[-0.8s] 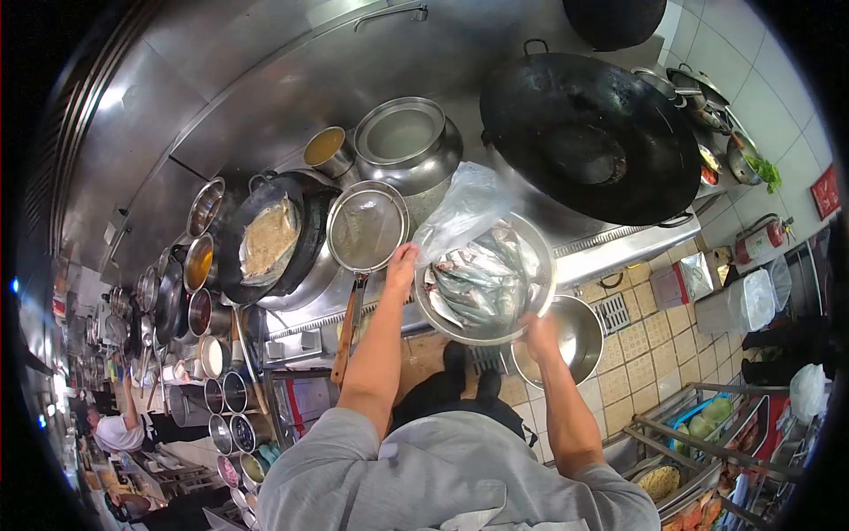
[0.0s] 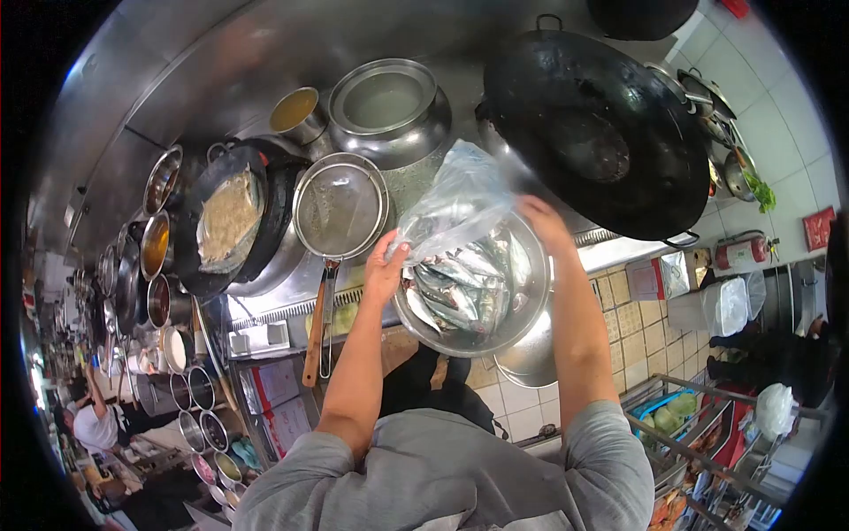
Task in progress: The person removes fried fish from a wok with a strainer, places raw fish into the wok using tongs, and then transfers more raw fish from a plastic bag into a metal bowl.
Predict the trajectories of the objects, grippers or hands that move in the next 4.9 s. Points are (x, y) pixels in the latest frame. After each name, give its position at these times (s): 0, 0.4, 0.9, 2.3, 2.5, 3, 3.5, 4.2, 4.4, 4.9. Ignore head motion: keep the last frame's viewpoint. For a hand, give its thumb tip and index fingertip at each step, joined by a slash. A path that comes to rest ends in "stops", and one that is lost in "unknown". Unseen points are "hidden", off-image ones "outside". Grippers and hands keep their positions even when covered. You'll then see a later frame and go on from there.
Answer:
perforated steel colander: (474, 283) (470, 285) (461, 283) (460, 258) (470, 262) (476, 273) (464, 284) (457, 277) (470, 274) (517, 289)
clear plastic bag: (455, 202) (459, 225) (450, 230) (435, 244) (441, 251) (443, 259) (432, 263) (435, 256) (439, 252) (444, 245)
pile of raw silver fish: (466, 281) (461, 290) (460, 284) (463, 257) (475, 266) (473, 276) (457, 281) (455, 289) (444, 283) (412, 265)
left hand: (407, 250)/(397, 233) (395, 265)/(385, 255) (389, 291)/(387, 284) (440, 339)/(425, 298) (452, 344)/(436, 317) (451, 346)/(448, 341) (457, 353)/(452, 345) (445, 337)/(442, 335) (440, 332)/(438, 331) (389, 249)/(386, 249)
right hand: (520, 207)/(517, 198) (538, 245)/(540, 243) (521, 209)/(522, 198) (493, 143)/(493, 143) (497, 155)/(491, 151) (503, 167)/(497, 160) (467, 174)/(459, 165) (490, 156)/(498, 154) (515, 152)/(520, 146) (566, 184)/(549, 175)

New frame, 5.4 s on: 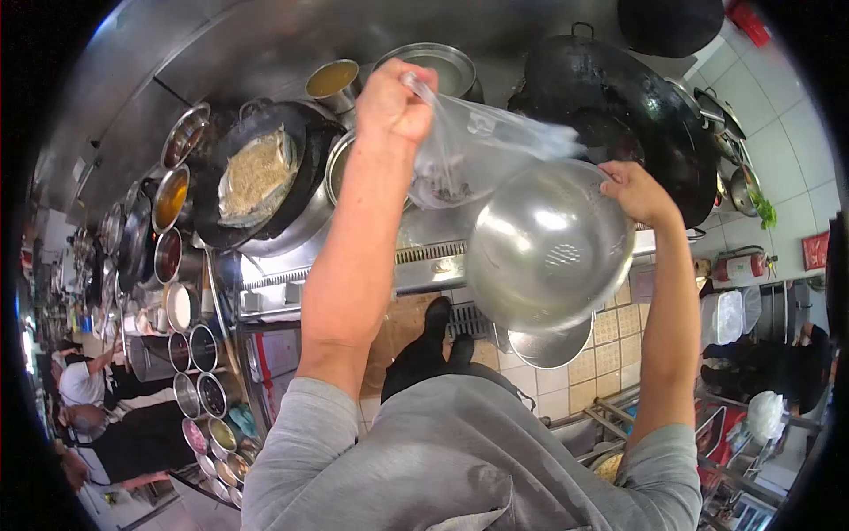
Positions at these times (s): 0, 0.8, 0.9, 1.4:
perforated steel colander: (550, 246) (522, 205) stops
clear plastic bag: (475, 150) (496, 141) (498, 150) (520, 139)
pile of raw silver fish: (440, 183) (471, 186) (478, 192) (510, 181)
left hand: (414, 67)/(397, 72) (424, 13)/(399, 17) (427, 18)/(413, 20) (436, 35)/(432, 25)
right hand: (604, 193)/(598, 172) (576, 166)/(589, 160) (580, 160)/(584, 158) (642, 86)/(630, 86)

